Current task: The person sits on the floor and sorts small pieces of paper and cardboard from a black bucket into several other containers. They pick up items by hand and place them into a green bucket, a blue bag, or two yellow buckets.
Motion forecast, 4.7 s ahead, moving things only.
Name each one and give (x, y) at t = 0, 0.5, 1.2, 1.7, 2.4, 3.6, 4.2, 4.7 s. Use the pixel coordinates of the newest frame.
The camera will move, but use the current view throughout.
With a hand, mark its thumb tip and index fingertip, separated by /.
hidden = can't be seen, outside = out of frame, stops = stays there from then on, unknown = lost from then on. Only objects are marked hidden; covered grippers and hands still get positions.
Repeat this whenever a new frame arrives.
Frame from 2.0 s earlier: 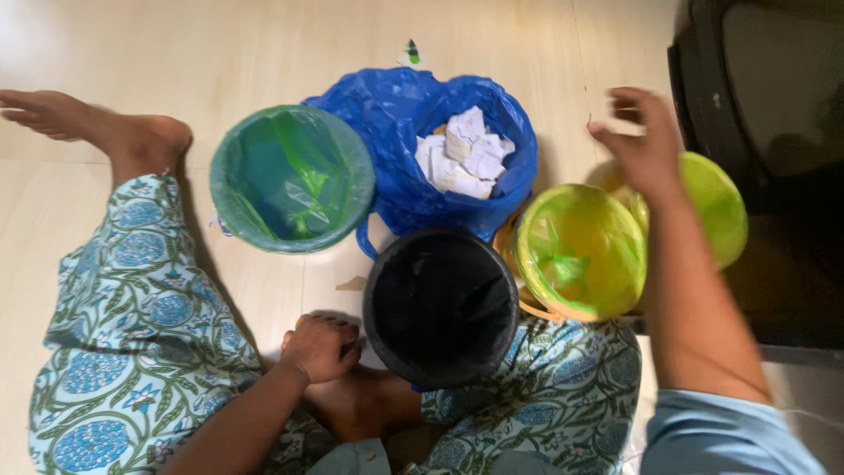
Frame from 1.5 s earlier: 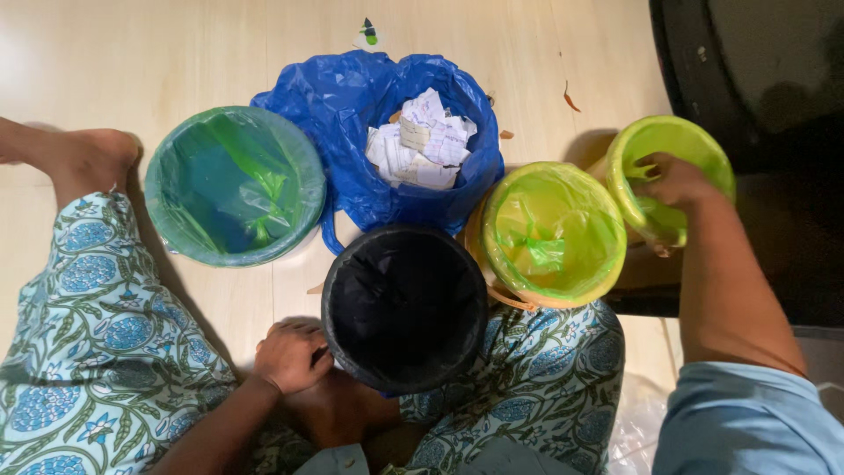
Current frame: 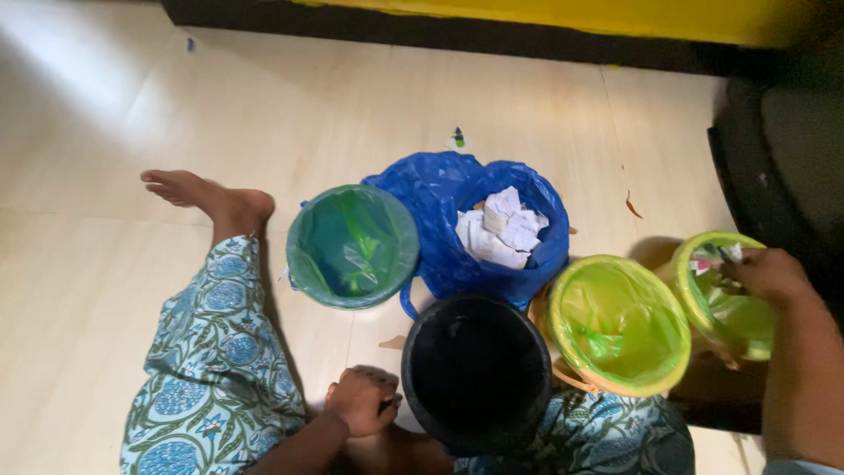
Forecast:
wrapper scrap with blueberry print: (713, 259) (509, 206) (508, 233) stops
left hand: (394, 408)/(385, 404) (392, 406)/(379, 401) (393, 407)/(380, 405) (386, 403)/(385, 393) (385, 401)/(384, 382) stops
right hand: (713, 266)/(720, 266) (540, 209)/(529, 201) (554, 239)/(538, 200) (686, 338)/(705, 316) (694, 333)/(696, 332) (648, 305)/(645, 290) (682, 282)/(678, 273) (677, 211)/(675, 203)

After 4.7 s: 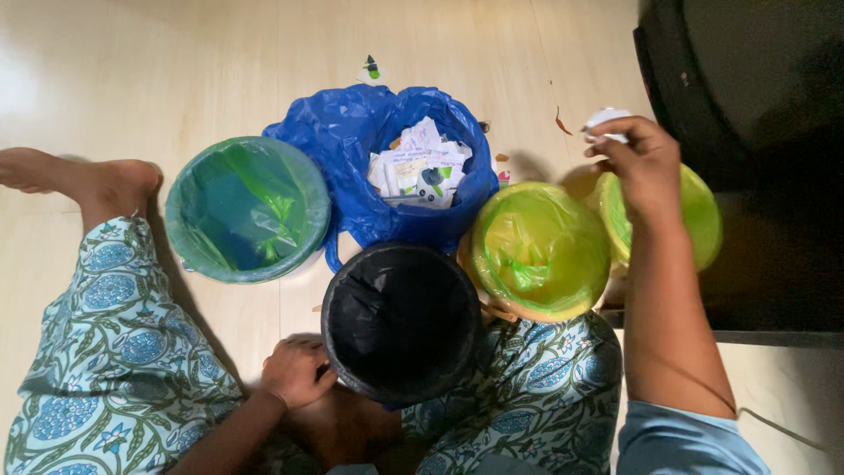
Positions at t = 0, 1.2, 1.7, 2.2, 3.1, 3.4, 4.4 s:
right hand: (599, 142)/(597, 133) (616, 215)/(613, 217) (604, 216)/(606, 218) (544, 253)/(534, 240) (508, 302)/(492, 280) (504, 298)/(489, 271) (512, 260)/(517, 204)

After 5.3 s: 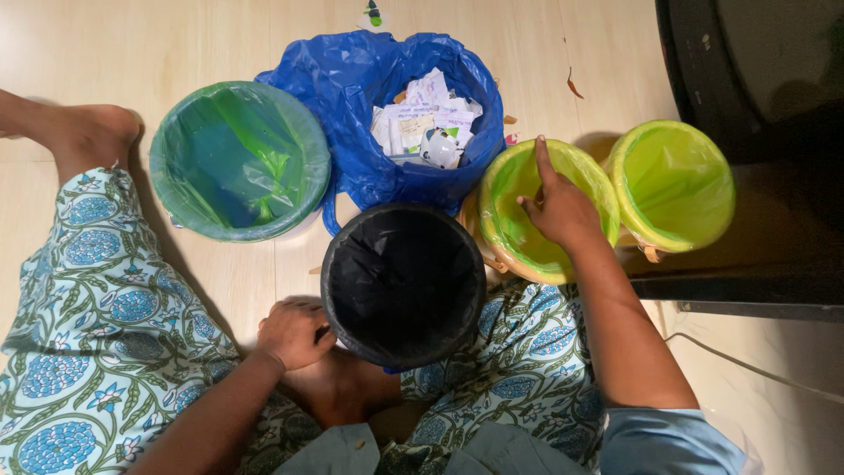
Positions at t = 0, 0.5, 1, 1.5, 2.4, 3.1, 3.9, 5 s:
green bucket with plastic liner: (240, 161) (240, 161) (240, 161) (240, 171) (268, 190) (271, 196) (263, 198) (263, 198)
wrapper scrap with blueberry print: (440, 145) (440, 145) (440, 145) (440, 145) hidden (449, 125) (435, 273) (423, 282)
bunch of torn paper scraps: (423, 120) (423, 120) (423, 120) (423, 120) (408, 136) (441, 100) (439, 236) (350, 261)
left hand: (331, 333)/(328, 324) (330, 334)/(325, 327) (337, 325)/(327, 326) (274, 272)/(273, 252) (278, 274)/(285, 254) (297, 271)/(292, 255) (342, 313)/(308, 252) (352, 274)/(361, 261)
right hand: (522, 204)/(546, 137) (455, 238)/(458, 226) (412, 337)/(366, 287) (407, 317)/(384, 294) (434, 165)/(406, 114) (452, 119)/(456, 104) (442, 261)/(443, 242) (433, 272)/(433, 239)

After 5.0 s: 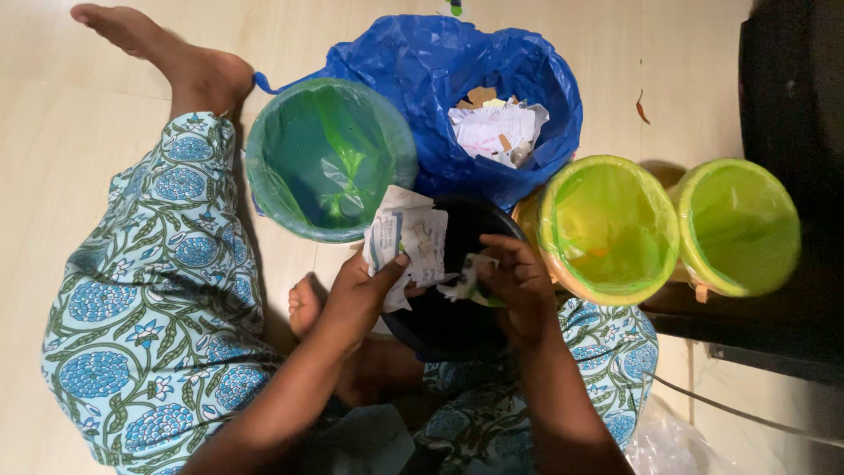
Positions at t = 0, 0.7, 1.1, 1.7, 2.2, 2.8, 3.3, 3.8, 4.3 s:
wrapper scrap with blueberry print: (472, 281) (448, 292) (448, 298) (735, 230) hidden hidden hidden hidden hidden
bunch of torn paper scraps: (405, 245) (419, 266) (415, 268) (420, 269) (429, 271) (436, 296) stops
thin printed wrapper scrap: hidden hidden hidden hidden hidden (432, 282) (587, 217) hidden hidden
left hand: (405, 260)/(414, 247) (428, 298)/(435, 275) (417, 288)/(421, 269) (422, 285)/(426, 263) (426, 292)/(433, 274) (433, 316)/(439, 288) (433, 315)/(440, 289) (431, 315)/(439, 282) (433, 318)/(440, 289)
right hand: (485, 273)/(490, 239) (461, 286)/(468, 243) (460, 310)/(462, 249) (735, 248)/(746, 233) (674, 240)/(692, 208) (435, 285)/(437, 267) (621, 234)/(632, 231) (722, 243)/(737, 236) (461, 291)/(462, 277)

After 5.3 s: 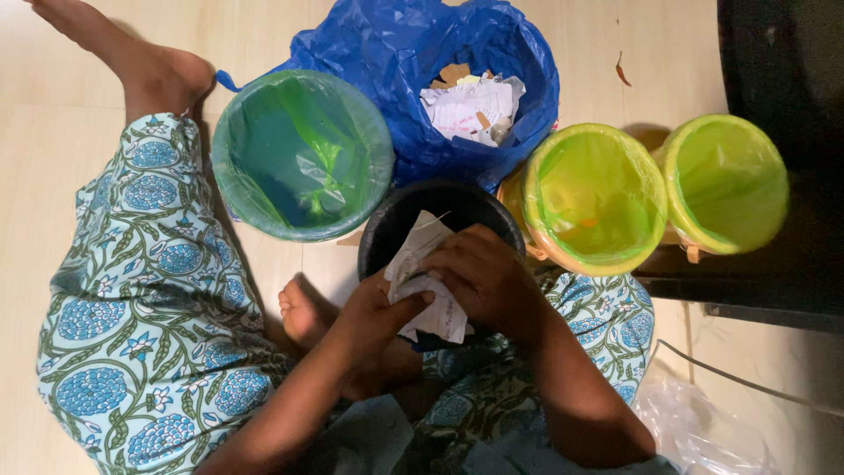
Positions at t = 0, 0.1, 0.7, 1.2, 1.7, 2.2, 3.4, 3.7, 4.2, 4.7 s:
bunch of torn paper scraps: (426, 276) (426, 276) (427, 276) (433, 274) (429, 271) (431, 276) (426, 276) (425, 275) (426, 282) (426, 297)
white and green wrapper scrap: (417, 274) (418, 276) (435, 262) (652, 177) hidden hidden hidden hidden hidden hidden
white paper strip: hidden hidden hidden hidden hidden hidden (515, 225) (568, 203) (549, 197) (549, 197)
square white paper piece: hidden hidden hidden hidden hidden hidden (434, 234) (432, 233) (439, 237) (594, 193)
right hand: (438, 279)/(430, 266) (433, 285)/(432, 270) (451, 266)/(450, 262) (674, 179)/(690, 174) (735, 195)/(762, 188) (447, 251)/(455, 186) (548, 213)/(555, 194) (606, 192)/(625, 171) (461, 236)/(460, 212) (622, 183)/(637, 170)

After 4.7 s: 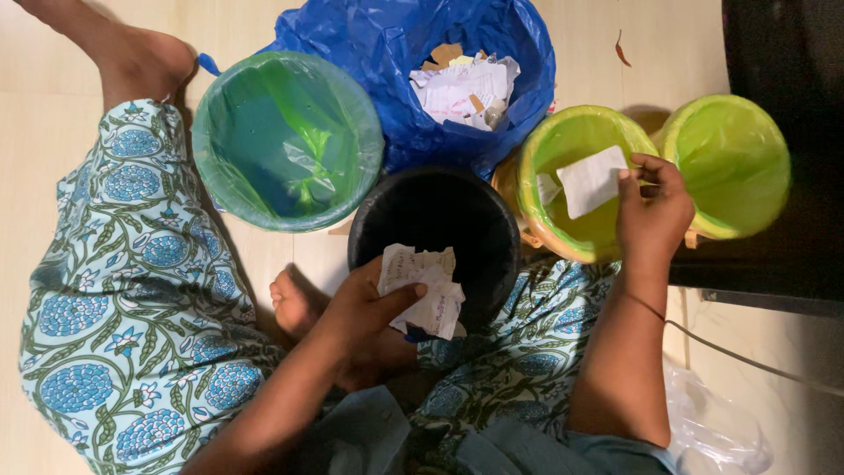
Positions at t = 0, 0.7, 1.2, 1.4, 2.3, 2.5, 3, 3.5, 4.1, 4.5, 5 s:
bunch of torn paper scraps: (421, 288) (423, 288) (421, 288) (422, 286) (419, 281) (418, 280) (412, 277) stops
square white paper piece: (592, 181) (569, 201) (569, 201) (569, 201) hidden hidden hidden hidden hidden hidden hidden
small cream paper scrap: (442, 261) (450, 256) (571, 194) (548, 176) (548, 176) (548, 176) hidden hidden hidden hidden hidden
torn white lined paper piece: hidden hidden hidden (440, 306) (534, 219) (588, 183) (565, 194) hidden hidden hidden hidden
small white paper piece: hidden hidden hidden hidden (448, 319) (447, 318) (444, 314) (561, 209) (560, 189) (560, 189) hidden
narrow white paper scrap: hidden hidden hidden hidden hidden hidden hidden (440, 307) (439, 300) (521, 233) (556, 178)
left hand: (421, 292)/(424, 264) (422, 293)/(425, 270) (419, 289)/(423, 265) (420, 289)/(424, 262) (417, 285)/(421, 265) (417, 284)/(421, 264) (415, 279)/(421, 259) stops
right hand: (621, 171)/(637, 157) (471, 241)/(469, 238) (612, 175)/(626, 157) (505, 243)/(500, 224) (560, 224)/(561, 190) (602, 194)/(621, 167) (478, 320)/(462, 270) (579, 221)/(602, 206) (451, 311)/(462, 280) (534, 260)/(551, 236) (528, 209)/(529, 198)

